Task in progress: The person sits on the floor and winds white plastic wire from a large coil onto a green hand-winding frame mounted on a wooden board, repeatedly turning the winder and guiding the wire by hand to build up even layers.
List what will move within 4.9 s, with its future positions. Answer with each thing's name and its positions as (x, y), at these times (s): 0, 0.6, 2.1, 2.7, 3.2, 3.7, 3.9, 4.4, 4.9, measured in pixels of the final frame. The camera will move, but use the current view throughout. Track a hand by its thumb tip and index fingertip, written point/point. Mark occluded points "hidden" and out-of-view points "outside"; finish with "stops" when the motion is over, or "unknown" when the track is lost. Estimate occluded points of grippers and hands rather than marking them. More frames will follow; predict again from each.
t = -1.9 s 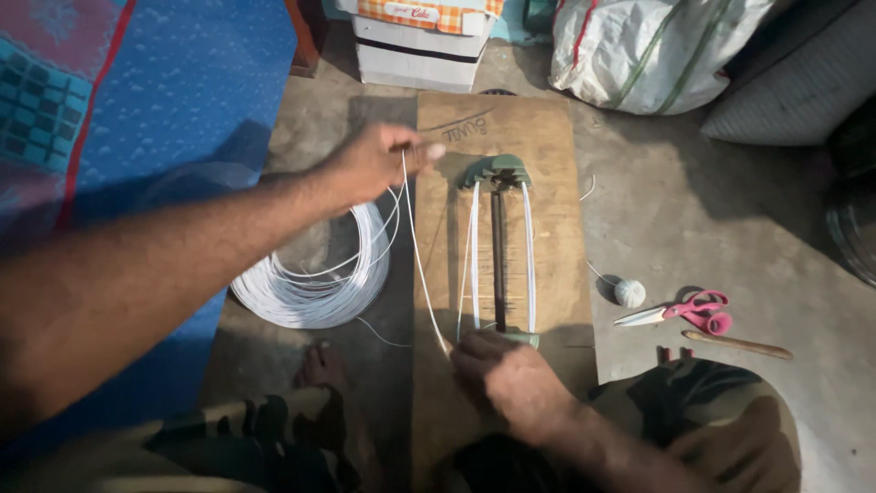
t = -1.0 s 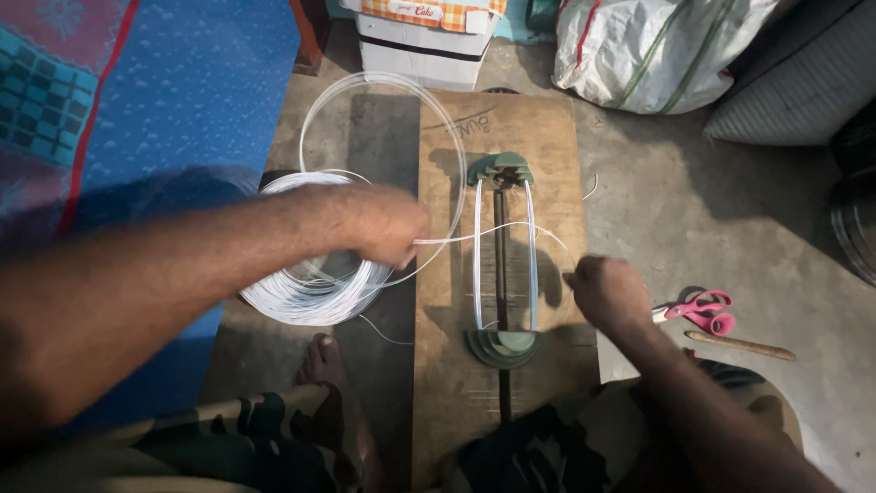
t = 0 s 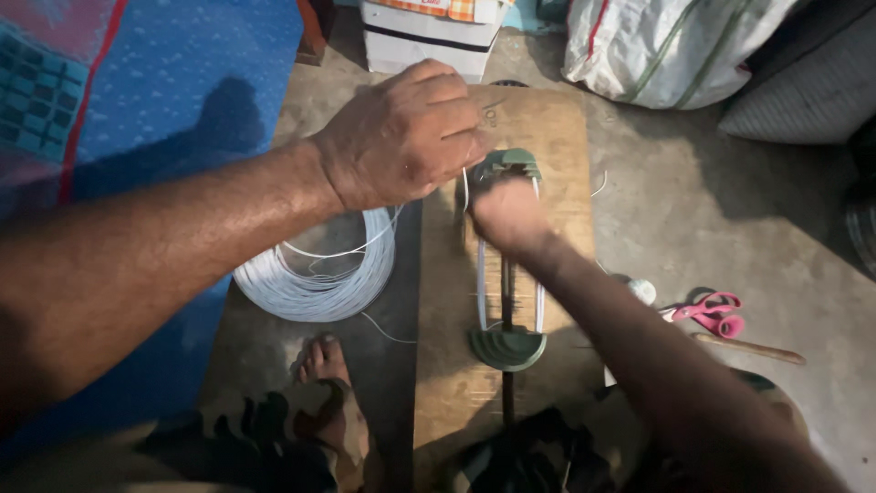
white plastic wire: (465, 189) (507, 262) (440, 235) (525, 223) (476, 126) (398, 242) (460, 295) (467, 286) (513, 219)
left hand: (471, 159)/(476, 147) (488, 207)/(448, 228) (482, 118)/(480, 79) (438, 309)/(407, 280) (459, 247)/(398, 215) (461, 136)/(375, 123) (461, 254)/(426, 221) (483, 210)/(457, 189) (451, 271)/(438, 270)
right hand: (484, 215)/(481, 211) (551, 392)/(555, 384) (488, 392)/(464, 359) (611, 247)/(616, 258) (514, 144)/(523, 145) (485, 339)/(482, 328) (494, 424)/(489, 406) (496, 436)/(478, 398) (578, 285)/(584, 298)

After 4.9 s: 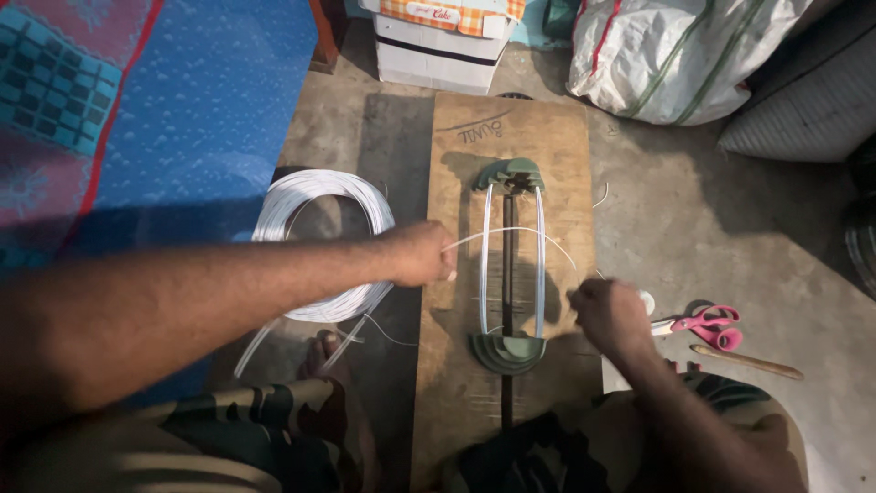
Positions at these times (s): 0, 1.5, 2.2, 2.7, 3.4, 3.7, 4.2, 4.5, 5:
white plastic wire: (513, 227) (517, 262) (468, 145) (428, 255) (509, 137) (472, 131) (410, 228) (471, 257) (487, 141)
left hand: (452, 276)/(439, 274) (486, 163)/(477, 184) (398, 168)/(401, 164) (471, 120)/(460, 110) (444, 293)/(433, 288) (406, 154)/(405, 153) (440, 87)/(435, 66) (464, 116)/(452, 149) (411, 237)/(401, 222)
right hand: (574, 293)/(580, 306) (566, 393)/(568, 380) (503, 147)/(512, 145) (480, 431)/(452, 387) (591, 190)/(605, 195) (528, 155)/(535, 164) (481, 382)/(466, 350) (561, 404)/(556, 380) (563, 163)/(566, 172)

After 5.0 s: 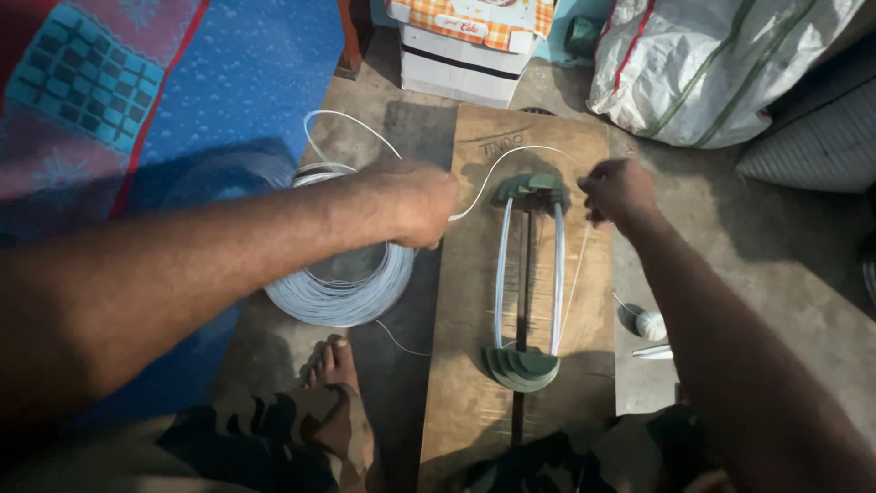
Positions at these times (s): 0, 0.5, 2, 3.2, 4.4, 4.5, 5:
white plastic wire: (506, 153) (450, 197) (454, 255) (447, 214) (476, 279) (502, 263) (509, 158)
left hand: (428, 243)/(418, 227) (461, 95)/(459, 78) (448, 97)/(450, 94) (418, 240)/(413, 236) (468, 81)/(449, 117) (453, 97)/(447, 148) (412, 212)/(417, 206)
right hand: (579, 178)/(581, 187) (482, 280)/(472, 267) (507, 414)/(484, 373) (475, 210)/(481, 206) (555, 442)/(542, 426) (606, 409)/(568, 407) (574, 181)/(577, 190)

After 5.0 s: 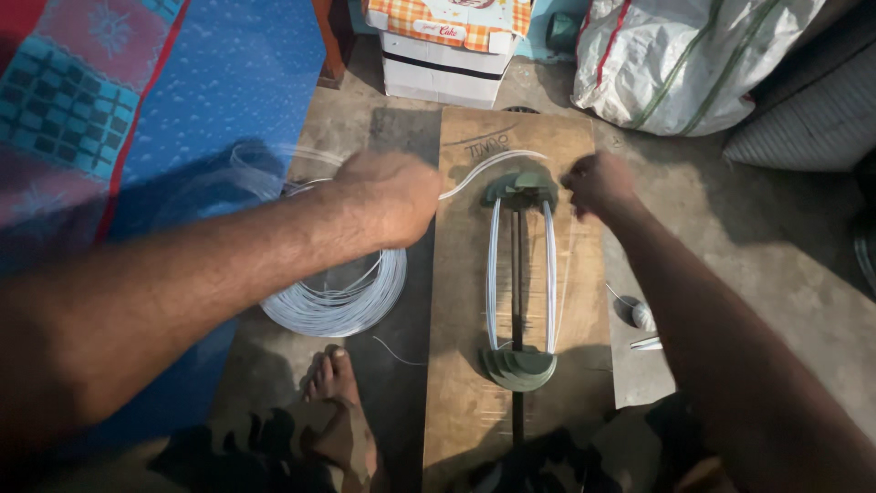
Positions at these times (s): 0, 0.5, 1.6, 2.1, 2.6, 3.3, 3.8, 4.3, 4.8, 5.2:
white plastic wire: (493, 159) (443, 220) (477, 140) (453, 269) (553, 179) (447, 183) (492, 285) (526, 179) (457, 165) (450, 287)
left hand: (399, 219)/(403, 213) (399, 150)/(401, 148) (418, 211)/(404, 208) (428, 142)/(439, 139) (459, 150)/(430, 182) (432, 201)/(422, 201) (436, 153)/(442, 148) (446, 205)/(424, 204) (431, 190)/(433, 195) (432, 223)/(439, 225)
right hand: (560, 177)/(564, 186) (473, 277)/(468, 270) (537, 162)/(542, 174) (495, 399)/(475, 369) (617, 326)/(617, 339) (478, 206)/(485, 203) (538, 450)/(526, 422) (603, 232)/(615, 239) (505, 173)/(511, 168) (485, 367)/(472, 351)

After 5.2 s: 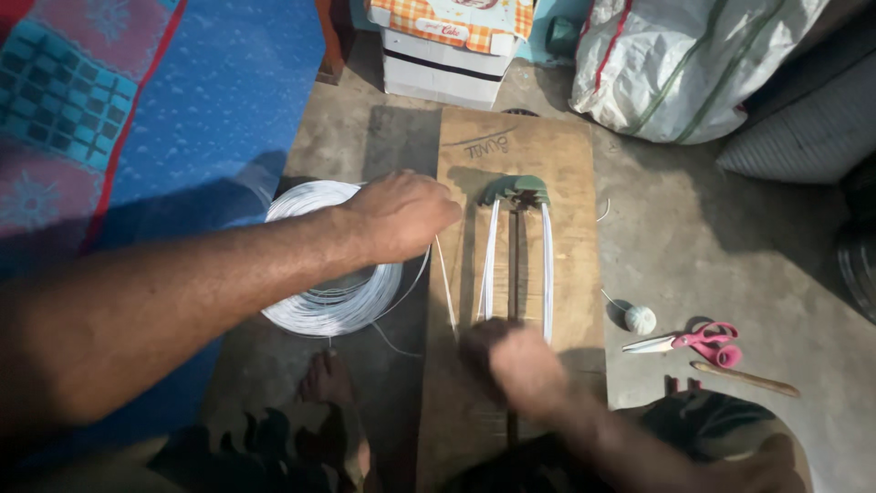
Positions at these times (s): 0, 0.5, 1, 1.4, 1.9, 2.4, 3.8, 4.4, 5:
white plastic wire: (446, 285) (432, 306) (445, 204) (428, 192) (431, 194) (449, 261) (496, 263) (514, 300) (531, 233)
left hand: (430, 221)/(437, 223) (370, 259)/(373, 261) (402, 109)/(430, 111) (446, 95)/(420, 85) (461, 79)/(436, 81) (490, 162)/(467, 146) (545, 153)/(506, 157) (535, 205)/(506, 197) (469, 265)/(433, 261)
right hand: (479, 365)/(466, 349) (568, 386)/(574, 388) (585, 227)/(597, 230) (523, 166)/(525, 168) (461, 268)/(458, 266) (462, 382)/(454, 367) (480, 382)/(470, 369) (502, 413)/(491, 392) (587, 313)/(590, 325)

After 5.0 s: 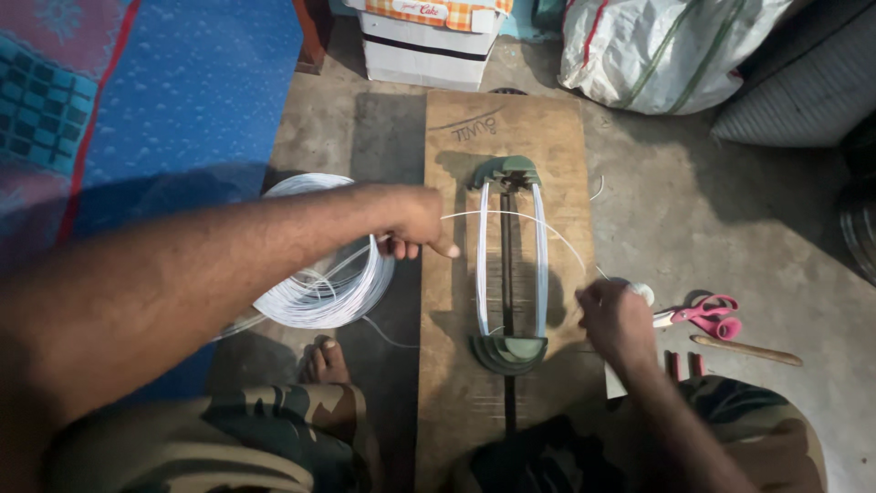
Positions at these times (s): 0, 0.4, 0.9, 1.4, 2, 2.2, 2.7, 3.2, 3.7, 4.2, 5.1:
white plastic wire: (520, 215) (498, 145) (433, 178) (476, 241) (520, 294) (496, 272) (529, 253) (497, 170) (488, 146) (439, 229) (454, 263)
left hand: (457, 250)/(422, 248) (414, 181)/(416, 176) (373, 158)/(375, 156) (511, 159)/(482, 133) (553, 238)/(514, 211) (518, 195)/(470, 177) (507, 161)/(468, 150) (401, 163)/(403, 162) (433, 177)/(436, 171) (420, 220)/(432, 219) (464, 166)/(462, 134)
right hand: (580, 293)/(584, 304) (556, 166)/(558, 173) (468, 182)/(468, 179) (469, 360)/(469, 344) (474, 396)/(473, 381) (472, 403)/(476, 388) (533, 378)/(540, 376) (573, 224)/(584, 231) (525, 149)/(525, 153) (470, 251)/(468, 248) (478, 406)/(475, 395)

